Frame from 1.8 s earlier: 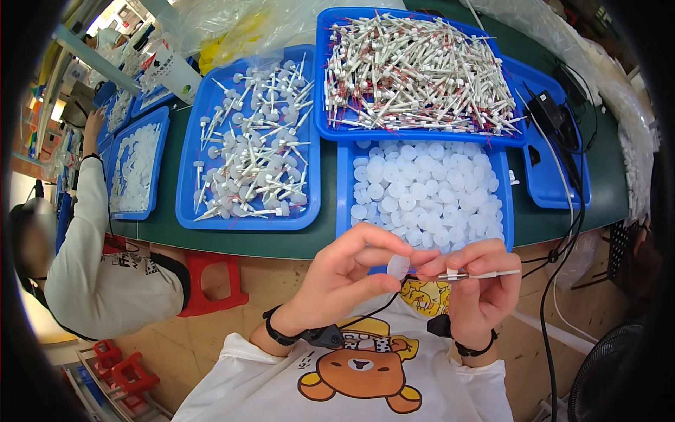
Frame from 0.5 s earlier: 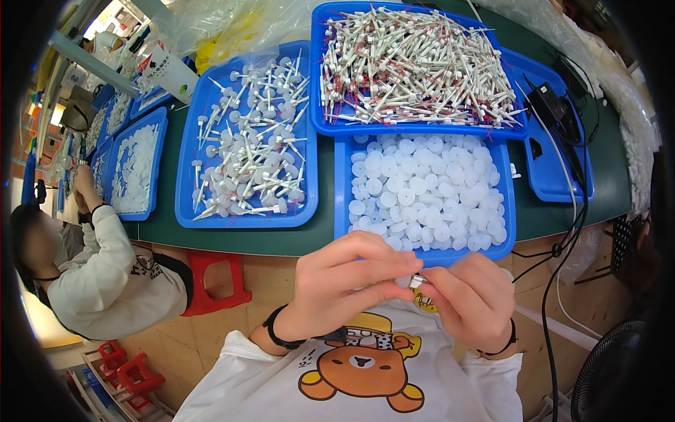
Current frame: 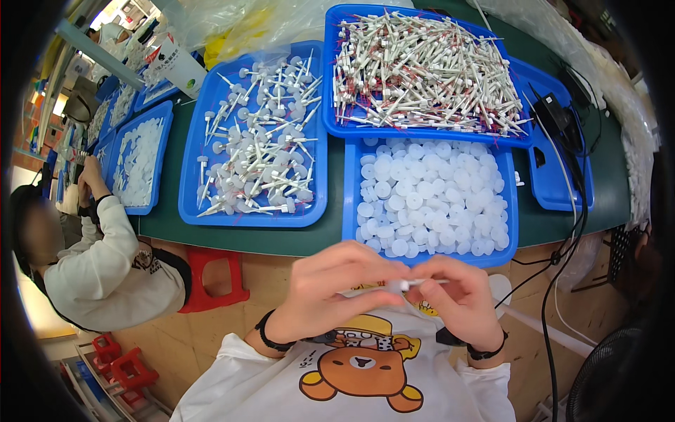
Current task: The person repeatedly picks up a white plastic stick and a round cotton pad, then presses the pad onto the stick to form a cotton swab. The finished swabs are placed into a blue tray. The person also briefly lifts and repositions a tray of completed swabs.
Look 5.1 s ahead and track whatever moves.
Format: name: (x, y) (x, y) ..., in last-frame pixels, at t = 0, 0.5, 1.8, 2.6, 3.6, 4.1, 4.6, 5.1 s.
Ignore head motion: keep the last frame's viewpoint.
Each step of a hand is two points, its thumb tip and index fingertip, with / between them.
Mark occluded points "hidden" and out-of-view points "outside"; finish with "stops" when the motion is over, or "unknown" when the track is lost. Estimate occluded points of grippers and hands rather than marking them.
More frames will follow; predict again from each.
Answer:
white plastic stick with red wires: hidden hidden (483, 292) (482, 286) (469, 297) (457, 287) (451, 301) (357, 229)
round translucent white pad: hidden hidden (386, 242) (399, 277) (405, 268) (414, 284) (409, 297) (327, 232)
left hand: (393, 297)/(395, 266) (313, 207)/(306, 184) (387, 261)/(392, 229) (397, 296)/(400, 257) (400, 291)/(405, 250) (406, 303)/(413, 269) (402, 320)/(406, 284) (330, 248)/(320, 214)
right hand: (415, 286)/(410, 268) (476, 176)/(480, 166) (441, 294)/(454, 273) (442, 286)/(461, 274) (426, 292)/(443, 279) (414, 293)/(433, 275) (405, 306)/(424, 289) (410, 269)/(423, 242)

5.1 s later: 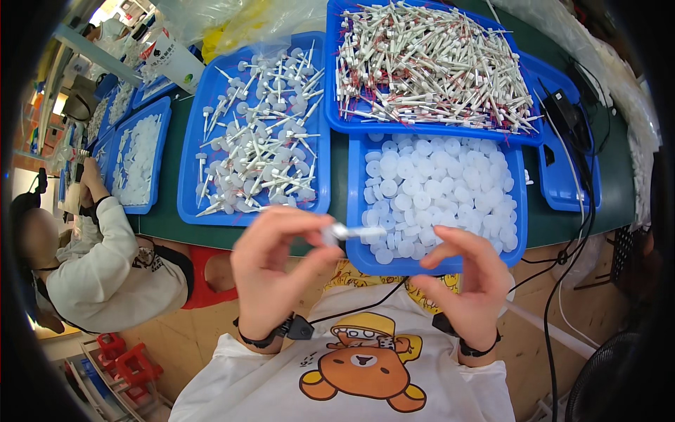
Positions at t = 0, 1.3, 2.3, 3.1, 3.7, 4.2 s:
white plastic stick with red wires: hidden hidden (511, 269) (486, 300) (461, 284) (440, 281)
round translucent white pad: hidden hidden (414, 253) (417, 263) (418, 283) (409, 297)
left hand: (333, 252)/(322, 217) (374, 220)/(384, 203) (398, 266)/(414, 234) (402, 284)/(411, 244) (416, 302)/(418, 267) (405, 300)/(411, 282)
right hand: (417, 273)/(431, 246) (409, 103)/(405, 96) (464, 274)/(491, 250) (426, 294)/(456, 282) (426, 288)/(440, 276) (413, 291)/(411, 279)

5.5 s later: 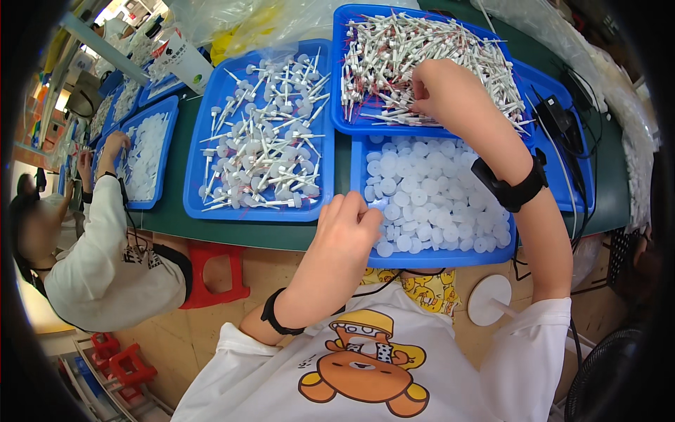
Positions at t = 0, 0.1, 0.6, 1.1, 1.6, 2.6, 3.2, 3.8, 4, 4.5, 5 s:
white plastic stick with red wires: hidden hidden (482, 158) (471, 234) (473, 256) (451, 267) (449, 273) (439, 265) (390, 230) hidden hidden
round translucent white pad: hidden hidden (386, 222) (399, 241) (396, 240) (411, 258) (410, 262) (403, 263) (358, 233) hidden hidden
left hand: (370, 239)/(376, 224) (370, 238)/(376, 224) (387, 237)/(398, 199) (389, 260)/(404, 219) (390, 259)/(397, 222) (404, 274)/(420, 235) (404, 278)/(420, 245) (404, 278)/(406, 246) (358, 246)/(361, 216) (356, 222)/(359, 202) (375, 228)/(374, 215)
right hand: (422, 100)/(425, 94) (426, 102)/(430, 97) (489, 157)/(485, 144) (469, 240)/(477, 221) (471, 263)/(478, 245) (433, 270)/(443, 254) (429, 280)/(436, 261) (415, 274)/(419, 252) (414, 266)/(419, 235) (463, 207)/(459, 197) (465, 107)/(460, 105)

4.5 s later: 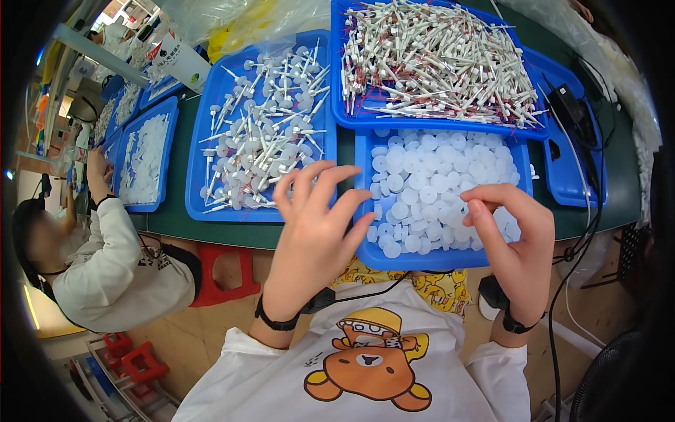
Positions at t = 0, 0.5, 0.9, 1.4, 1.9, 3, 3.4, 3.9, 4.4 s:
white plastic stick with red wires: hidden hidden hidden hidden (509, 293) (489, 274) (476, 282) (471, 270) (472, 269)
round translucent white pad: hidden hidden hidden (382, 222) (407, 252) (409, 253) (418, 263) (422, 263) (424, 271)
left hand: (361, 220)/(364, 200) (382, 227)/(380, 213) (376, 232)/(374, 216) (386, 235)/(381, 217) (401, 271)/(413, 230) (407, 273)/(412, 230) (414, 287)/(425, 243) (418, 292)/(428, 246) (420, 294)/(427, 254)
right hand: (475, 206)/(470, 195) (475, 97)/(470, 95) (453, 90)/(445, 86) (496, 94)/(487, 87) (473, 271)/(464, 265) (451, 274)/(446, 256) (440, 280)/(437, 260) (438, 283)/(439, 252) (441, 277)/(440, 260)

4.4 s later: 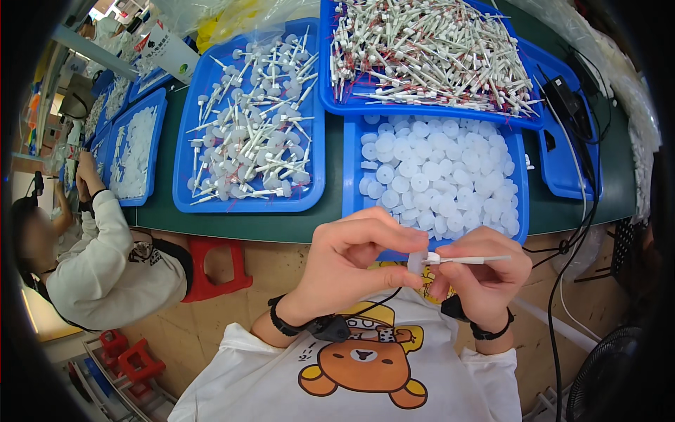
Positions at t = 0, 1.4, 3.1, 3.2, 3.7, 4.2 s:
white plastic stick with red wires: hidden hidden (454, 210) (454, 210) (448, 213) (442, 235)
round translucent white pad: hidden hidden (391, 210) (392, 210) (401, 212) (419, 235)
left hand: (413, 286)/(419, 244) (379, 224)/(380, 205) (377, 222)/(389, 183) (374, 224)/(390, 185) (395, 229)/(398, 192) (412, 257)/(414, 215)
right hand: (434, 269)/(433, 250) (479, 165)/(480, 147) (473, 224)/(462, 199) (474, 224)/(463, 199) (479, 243)/(467, 211) (449, 253)/(454, 226)

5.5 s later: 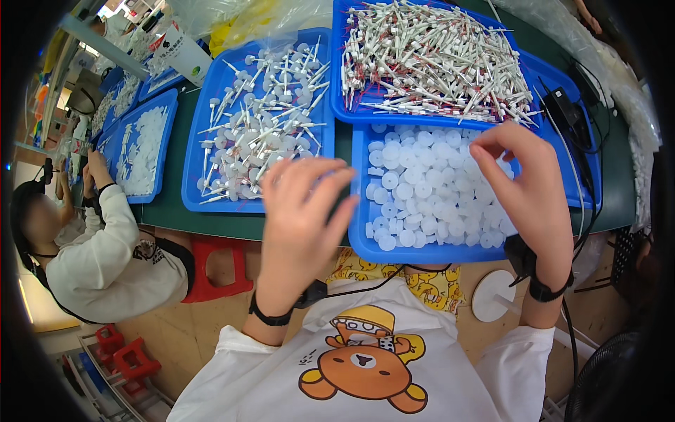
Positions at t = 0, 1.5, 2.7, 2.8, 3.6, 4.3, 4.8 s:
white plastic stick with red wires: hidden (446, 222) (440, 259) (440, 258) (431, 244) (442, 254) (420, 263)
left hand: (341, 202)/(343, 175) (392, 240)/(392, 210) (401, 272)/(394, 273) (400, 270)/(392, 272) (376, 246)/(387, 229) (153, 211)/(152, 203) (195, 227)/(204, 232)
right hand: (477, 157)/(480, 149) (464, 235)/(454, 213) (448, 264)/(443, 255) (448, 262)/(444, 253) (441, 251)/(439, 243) (452, 258)/(446, 247) (433, 265)/(432, 257)

